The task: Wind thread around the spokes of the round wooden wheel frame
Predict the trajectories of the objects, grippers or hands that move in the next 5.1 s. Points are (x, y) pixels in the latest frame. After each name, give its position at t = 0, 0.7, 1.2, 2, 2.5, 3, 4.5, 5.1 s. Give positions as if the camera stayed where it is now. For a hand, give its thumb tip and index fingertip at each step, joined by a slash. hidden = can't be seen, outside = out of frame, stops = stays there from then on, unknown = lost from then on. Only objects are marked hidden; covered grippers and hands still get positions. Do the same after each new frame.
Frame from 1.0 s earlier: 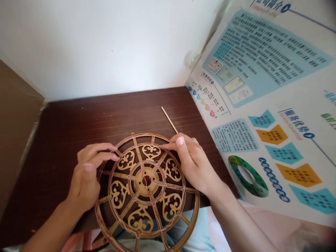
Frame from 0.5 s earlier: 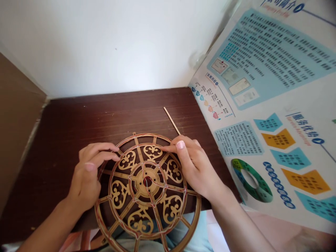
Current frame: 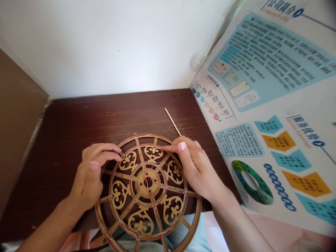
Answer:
round wooden wheel frame with red thread: (148, 183) (146, 184) (145, 183) (146, 186) (144, 186) (143, 189) (146, 192) (145, 186)
left hand: (97, 162)/(120, 162) (112, 162)/(131, 153) (103, 155)/(125, 149) (110, 183)/(113, 157) (105, 181)/(112, 155) (107, 173)/(108, 153) (97, 171)/(100, 158) (99, 170)/(103, 158)
right hand: (178, 143)/(160, 150) (179, 140)/(162, 151) (177, 140)/(162, 150) (168, 157)/(158, 161) (157, 181)/(154, 179) (184, 152)/(162, 154) (198, 156)/(185, 158) (190, 231)/(181, 214)

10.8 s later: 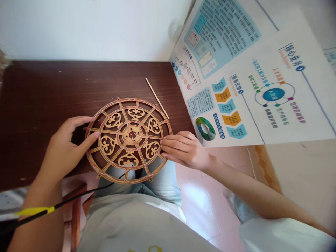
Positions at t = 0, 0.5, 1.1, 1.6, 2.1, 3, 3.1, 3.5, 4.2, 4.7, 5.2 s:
round wooden wheel frame with red thread: (132, 134) (132, 135) (129, 138) (130, 138) (128, 140) stops
right hand: (162, 154)/(159, 150) (163, 155)/(157, 151) (174, 157)/(169, 145) (174, 154)/(168, 148) (177, 155)/(167, 153) (174, 157)/(166, 157) (175, 156)/(166, 156) (175, 156)/(166, 156) (173, 156)/(164, 156) (174, 156)/(165, 155) (175, 155)/(166, 152)

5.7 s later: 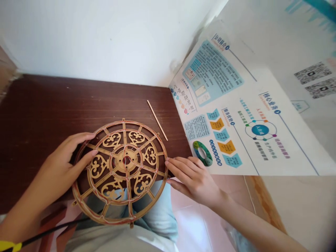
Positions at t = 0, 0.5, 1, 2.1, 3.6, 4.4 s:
round wooden wheel frame with red thread: (126, 160) (125, 161) (126, 160) (125, 165) (123, 164) (124, 175)
left hand: (96, 150)/(94, 136) (95, 149)/(95, 137) (92, 147)/(93, 135) (94, 146)/(98, 137) (81, 143)/(91, 135) (65, 209)/(50, 211)
right hand: (168, 180)/(165, 164) (170, 181)/(163, 162) (163, 169)/(159, 151) (159, 166)/(153, 152) (159, 163)/(155, 151) (160, 166)/(155, 157)

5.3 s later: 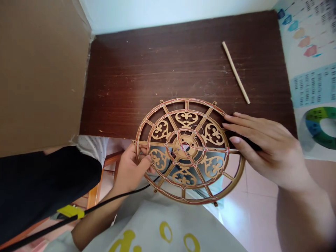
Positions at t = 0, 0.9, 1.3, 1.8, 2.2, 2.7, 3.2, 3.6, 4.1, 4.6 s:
round wooden wheel frame with red thread: (185, 148) (187, 147) (195, 147) (193, 127) (198, 124) (200, 121) (199, 120) (200, 121) (199, 122) (201, 116)
left hand: (153, 155)/(148, 151) (153, 148)/(150, 150) (152, 149)/(154, 151) (153, 106)/(155, 111) (156, 102)/(158, 107) (151, 99)/(154, 100) (149, 99)/(154, 97) (148, 100)/(153, 97) (153, 106)/(153, 98) (158, 120)/(145, 85)
right hand: (230, 137)/(222, 125) (230, 137)/(222, 125) (247, 126)/(248, 109) (261, 114)/(238, 126) (263, 113)/(242, 117) (272, 107)/(249, 109) (274, 108)/(249, 109) (276, 108)/(251, 109) (270, 109)/(249, 111) (276, 106)/(252, 106)

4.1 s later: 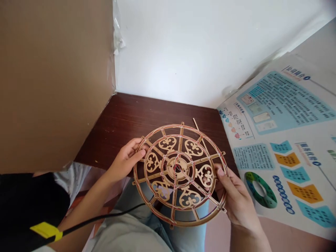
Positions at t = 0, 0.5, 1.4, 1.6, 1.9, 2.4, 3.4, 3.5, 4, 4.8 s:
round wooden wheel frame with red thread: (177, 168) (178, 163) (188, 151) (187, 151) (186, 153) (186, 155) (188, 157) (188, 157) (187, 156) (186, 152)
left hand: (147, 149)/(148, 142) (148, 160)/(145, 133) (154, 163)/(148, 135) (154, 161)/(149, 136) (155, 161)/(152, 141) (156, 161)/(153, 151) (157, 163)/(152, 155) (156, 163)/(152, 155) (155, 161)/(151, 155) (159, 162)/(151, 149)
right hand: (216, 168)/(209, 166) (218, 166)/(210, 163) (226, 163)/(218, 160) (226, 163)/(218, 160) (226, 166)/(219, 162) (230, 172)/(222, 167) (235, 176)/(227, 170) (234, 174)/(225, 168) (232, 173)/(223, 167) (226, 165)/(216, 162)

